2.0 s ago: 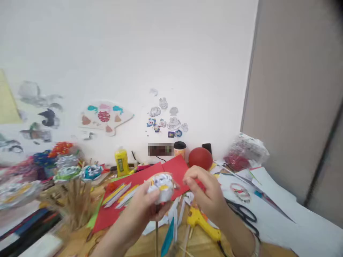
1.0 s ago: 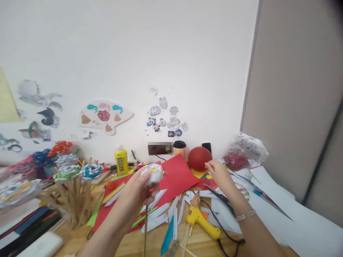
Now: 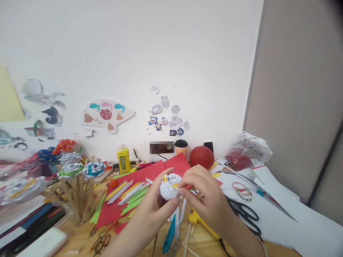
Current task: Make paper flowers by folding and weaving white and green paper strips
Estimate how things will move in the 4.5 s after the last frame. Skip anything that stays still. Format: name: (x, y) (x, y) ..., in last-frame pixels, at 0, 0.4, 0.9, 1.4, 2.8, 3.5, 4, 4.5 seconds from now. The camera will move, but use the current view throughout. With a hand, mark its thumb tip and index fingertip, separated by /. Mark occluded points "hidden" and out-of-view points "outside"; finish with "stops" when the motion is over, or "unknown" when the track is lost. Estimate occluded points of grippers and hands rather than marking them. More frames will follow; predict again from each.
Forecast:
left hand: (180, 193)/(175, 169) (178, 194)/(169, 168) (178, 190)/(168, 164) (178, 191)/(166, 165) (174, 189)/(174, 191) (170, 184)/(171, 190) (173, 187)/(173, 191) (172, 185)/(176, 189)
right hand: (180, 188)/(179, 192) (179, 189)/(181, 194) (182, 189)/(179, 193) (178, 189)/(179, 193) (183, 188)/(179, 188) (183, 198)/(174, 189) (184, 192)/(178, 188) (180, 192)/(177, 185)

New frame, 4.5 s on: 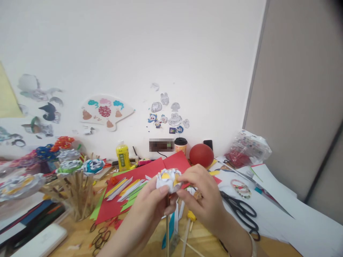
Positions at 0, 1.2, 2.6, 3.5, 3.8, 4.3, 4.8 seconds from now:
white and yellow paper flower on a wooden stick: (169, 181) (172, 184) (169, 183) (170, 185) (170, 185) (160, 188) (157, 193)
left hand: (172, 182)/(176, 186) (181, 195)/(182, 180) (179, 188)/(171, 169) (178, 191)/(170, 163) (178, 191)/(170, 163) (177, 197)/(160, 162) (175, 199)/(161, 162)
right hand: (179, 189)/(177, 183) (181, 181)/(179, 173) (182, 184)/(177, 187) (179, 187)/(182, 179) (178, 190)/(180, 169) (166, 218)/(161, 202) (162, 217)/(156, 234)

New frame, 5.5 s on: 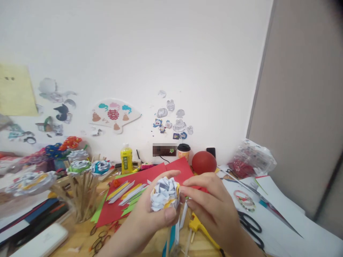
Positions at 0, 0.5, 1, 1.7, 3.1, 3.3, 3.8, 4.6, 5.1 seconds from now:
left hand: (175, 209)/(174, 172) (170, 208)/(171, 169) (170, 208)/(169, 169) (175, 212)/(168, 167) (177, 199)/(167, 166) (173, 203)/(170, 169) (173, 200)/(170, 166) (175, 201)/(164, 164) (175, 201)/(165, 166)
right hand: (192, 197)/(181, 190) (189, 214)/(177, 191) (184, 218)/(175, 192) (185, 223)/(176, 194) (183, 217)/(168, 203) (187, 217)/(171, 204) (190, 214)/(173, 205) stops

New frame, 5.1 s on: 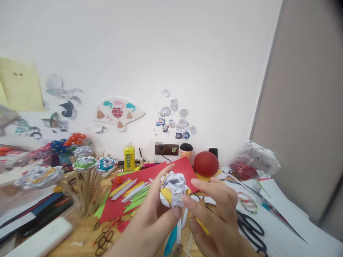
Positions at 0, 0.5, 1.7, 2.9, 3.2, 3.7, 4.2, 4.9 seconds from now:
white and yellow paper flower on a wooden stick: (174, 190) (176, 194) (168, 195) (173, 186) (174, 188) (175, 188) (177, 186) (179, 191)
left hand: (182, 199)/(170, 164) (184, 207)/(177, 167) (186, 211)/(173, 167) (175, 197)/(181, 189) (175, 198)/(181, 194) (175, 198)/(182, 186) (173, 187)/(184, 183) (181, 198)/(184, 181)
right hand: (197, 211)/(182, 202) (194, 214)/(181, 201) (195, 216)/(181, 203) (197, 210)/(186, 190) (201, 209)/(189, 191) (202, 211)/(189, 192) (197, 204)/(190, 183) (207, 210)/(190, 199)

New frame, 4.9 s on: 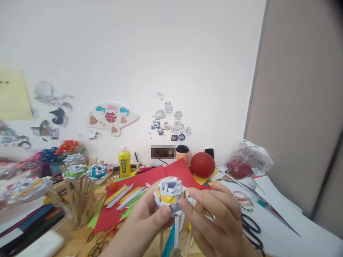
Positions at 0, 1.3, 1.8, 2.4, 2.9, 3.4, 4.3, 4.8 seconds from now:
white and yellow paper flower on a wooden stick: (170, 196) (173, 195) (151, 175) (154, 174) (148, 172) (148, 173) (143, 177) (140, 178)
left hand: (171, 203)/(177, 185) (168, 204)/(184, 199) (146, 171)/(158, 167) (150, 173)/(158, 167) (146, 171)/(153, 166) (144, 171)/(153, 165) (138, 167)/(147, 166) (135, 169)/(143, 163)
right hand: (199, 213)/(181, 204) (188, 195)/(183, 172) (162, 228)/(165, 190) (174, 226)/(167, 199) (165, 215)/(156, 202) (166, 214)/(158, 207) (172, 214)/(160, 199) (159, 227)/(149, 205)

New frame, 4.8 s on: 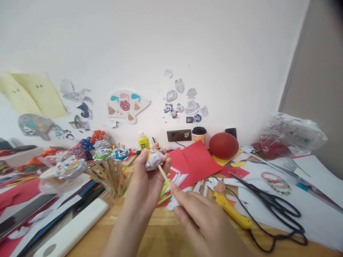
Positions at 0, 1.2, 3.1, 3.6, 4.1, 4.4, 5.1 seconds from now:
white and yellow paper flower on a wooden stick: (154, 159) (150, 160) (196, 227) (196, 238) (160, 215) (158, 159) (173, 173)
left hand: (148, 150)/(156, 144) (145, 150)/(153, 138) (200, 200)/(211, 186) (204, 215)/(210, 204) unknown

